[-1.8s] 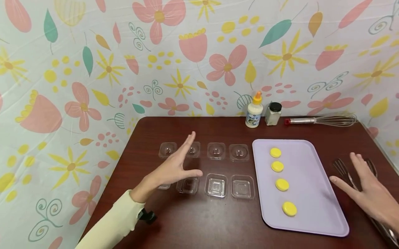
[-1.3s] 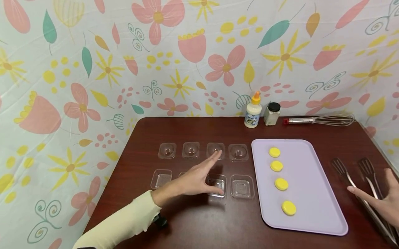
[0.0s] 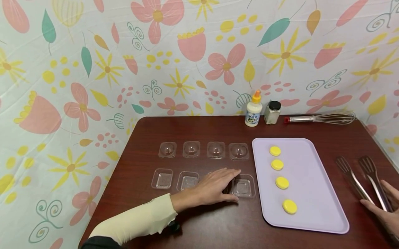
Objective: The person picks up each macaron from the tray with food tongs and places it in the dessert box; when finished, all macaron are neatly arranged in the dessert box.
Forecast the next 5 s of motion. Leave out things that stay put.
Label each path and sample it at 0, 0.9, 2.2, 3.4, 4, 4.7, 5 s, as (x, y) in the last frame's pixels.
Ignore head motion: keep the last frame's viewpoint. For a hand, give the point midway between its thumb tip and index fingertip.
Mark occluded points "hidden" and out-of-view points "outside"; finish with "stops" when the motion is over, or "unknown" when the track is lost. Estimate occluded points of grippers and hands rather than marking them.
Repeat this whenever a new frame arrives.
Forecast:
metal food tongs: (372, 192) (347, 164) (303, 160) (299, 157) (282, 173) (273, 190) (271, 190)
yellow macaron: (275, 151) (275, 151) (275, 151) (272, 147) (251, 164) (245, 185) (243, 185)
right hand: (380, 186) (354, 159) (314, 164) (311, 161) (294, 177) (285, 193) (282, 193)

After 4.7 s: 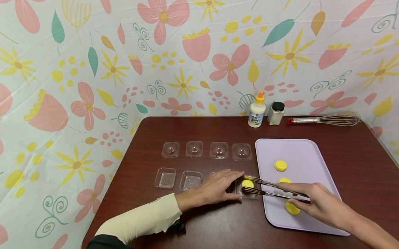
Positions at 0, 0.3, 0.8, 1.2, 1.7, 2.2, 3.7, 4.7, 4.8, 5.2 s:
metal food tongs: (276, 190) (274, 190) (272, 190) (272, 190) (272, 190) (273, 190) (301, 170) (309, 173) stops
right hand: (288, 193) (285, 194) (284, 193) (283, 193) (284, 192) (285, 193) (314, 176) (322, 178) stops

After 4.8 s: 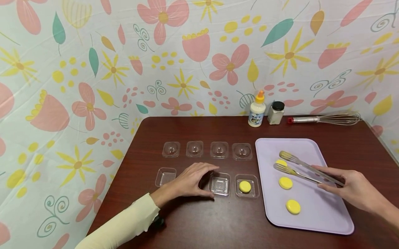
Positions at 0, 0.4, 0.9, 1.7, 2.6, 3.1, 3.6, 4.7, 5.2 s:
metal food tongs: (309, 172) (310, 174) (310, 174) (307, 172) (270, 178) (251, 181) (246, 183) stops
yellow macaron: (281, 165) (281, 165) (281, 165) (278, 164) (241, 172) (225, 179) (220, 181) stops
right hand: (322, 177) (322, 179) (324, 179) (321, 178) (282, 181) (263, 184) (257, 185) (251, 185) (252, 185)

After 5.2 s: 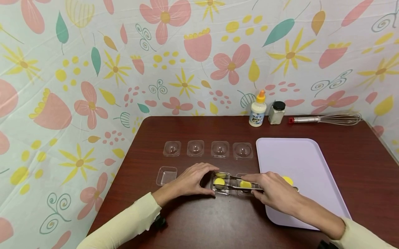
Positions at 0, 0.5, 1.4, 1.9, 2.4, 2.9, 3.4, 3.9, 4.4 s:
metal food tongs: (244, 183) (244, 183) (269, 173) (297, 177) (314, 185) (319, 189) stops
left hand: (223, 182) (223, 182) (215, 175) (202, 171) (195, 175) (194, 178) stops
right hand: (253, 184) (254, 184) (283, 177) (311, 182) (327, 189) (332, 193) stops

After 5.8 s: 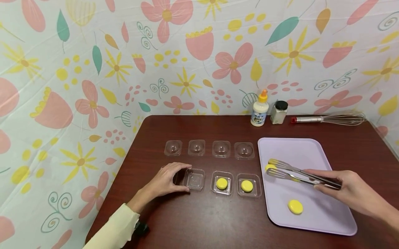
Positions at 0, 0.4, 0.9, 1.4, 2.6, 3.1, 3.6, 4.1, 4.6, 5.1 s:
metal food tongs: (304, 176) (283, 168) (247, 168) (226, 172) (217, 174) (217, 174) (226, 166) (258, 163) (293, 178) (323, 192)
yellow macaron: (271, 169) (252, 164) (221, 168) (202, 174) (194, 178) stops
right hand: (316, 180) (295, 173) (259, 171) (236, 173) (225, 175) (225, 174) (238, 169) (269, 168) (305, 183) (333, 197)

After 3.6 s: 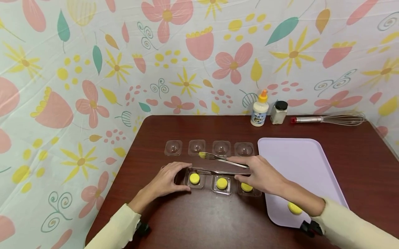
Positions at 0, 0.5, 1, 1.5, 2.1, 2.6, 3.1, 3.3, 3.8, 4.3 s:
metal food tongs: (226, 166) (258, 163) (292, 178) (322, 192) (335, 209) (336, 212) (336, 211) (335, 210) (331, 203) (319, 189)
yellow macaron: (295, 208) (295, 208) (295, 208) (295, 208) (295, 208) (295, 208) (296, 205) (295, 204) (292, 199) (282, 187)
left hand: (197, 177) (198, 178) (193, 174) (180, 170) (176, 174) stops
right hand: (238, 169) (268, 168) (305, 183) (333, 197) (347, 213) (349, 216) (349, 215) (348, 214) (345, 206) (331, 192)

